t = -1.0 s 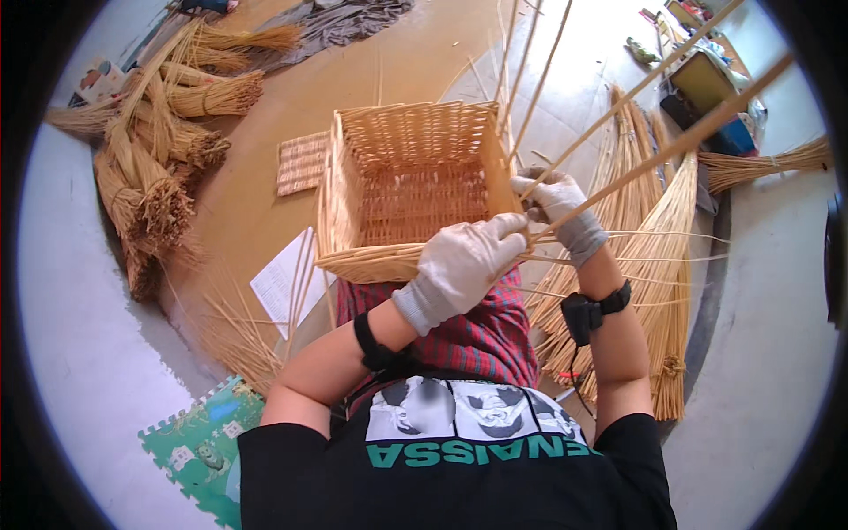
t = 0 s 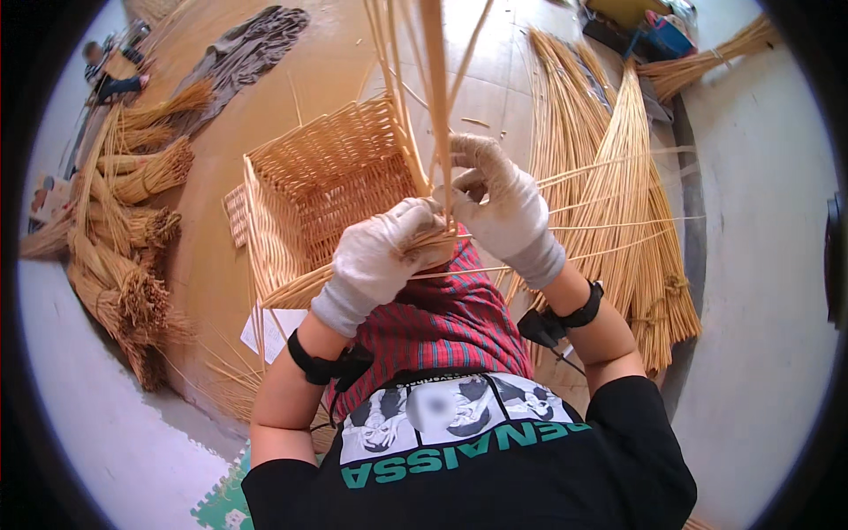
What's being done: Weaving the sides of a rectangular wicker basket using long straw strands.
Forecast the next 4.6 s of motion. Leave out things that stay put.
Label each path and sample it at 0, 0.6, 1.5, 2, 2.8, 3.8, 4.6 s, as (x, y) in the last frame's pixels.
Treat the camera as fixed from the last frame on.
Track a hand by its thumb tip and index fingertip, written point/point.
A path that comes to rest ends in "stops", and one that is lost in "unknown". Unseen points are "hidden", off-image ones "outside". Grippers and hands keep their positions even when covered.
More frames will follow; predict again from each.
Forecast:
rectangular wicker basket: (342, 201) (345, 201) (345, 207) (347, 209) (345, 205) (349, 208) (371, 196)
left hand: (432, 253)/(433, 225) (413, 238)/(432, 227) (430, 245)/(440, 222) (442, 244)/(441, 233) (457, 256)/(449, 240) (461, 267)/(456, 218) (449, 261)/(439, 243)
right hand: (449, 186)/(452, 146) (472, 261)/(475, 264) (527, 231)/(529, 229) (473, 202)/(465, 176) (474, 81)/(468, 73) (444, 136)/(440, 133) (532, 213)/(498, 241)

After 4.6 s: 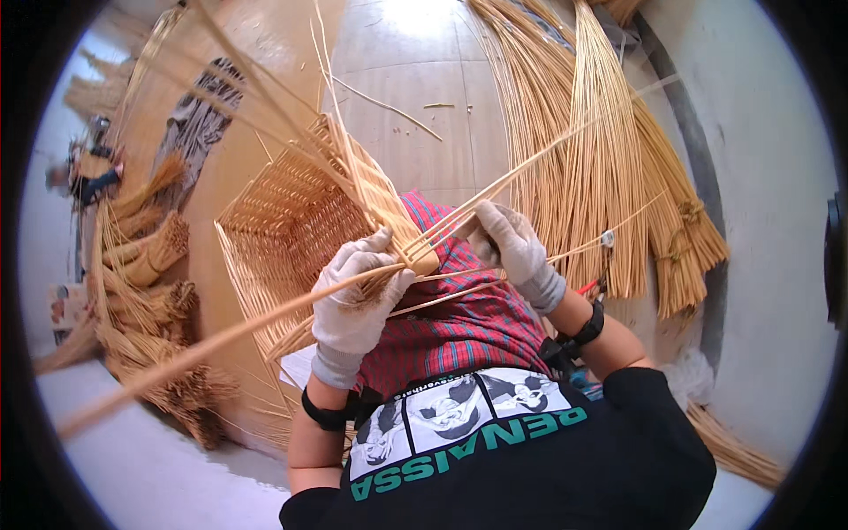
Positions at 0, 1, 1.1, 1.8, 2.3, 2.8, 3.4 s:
left hand: (410, 276)/(394, 262) (426, 312)/(411, 278) (427, 312)/(410, 268) (421, 323)/(415, 302) (407, 306)/(403, 296) (394, 305)/(402, 288) (395, 281)/(387, 272)
right hand: (487, 200)/(463, 236) (340, 213)/(297, 203) (336, 215)/(292, 206) (414, 249)/(369, 200) (405, 270)/(408, 228) (408, 288)/(418, 254) (395, 271)/(416, 264)

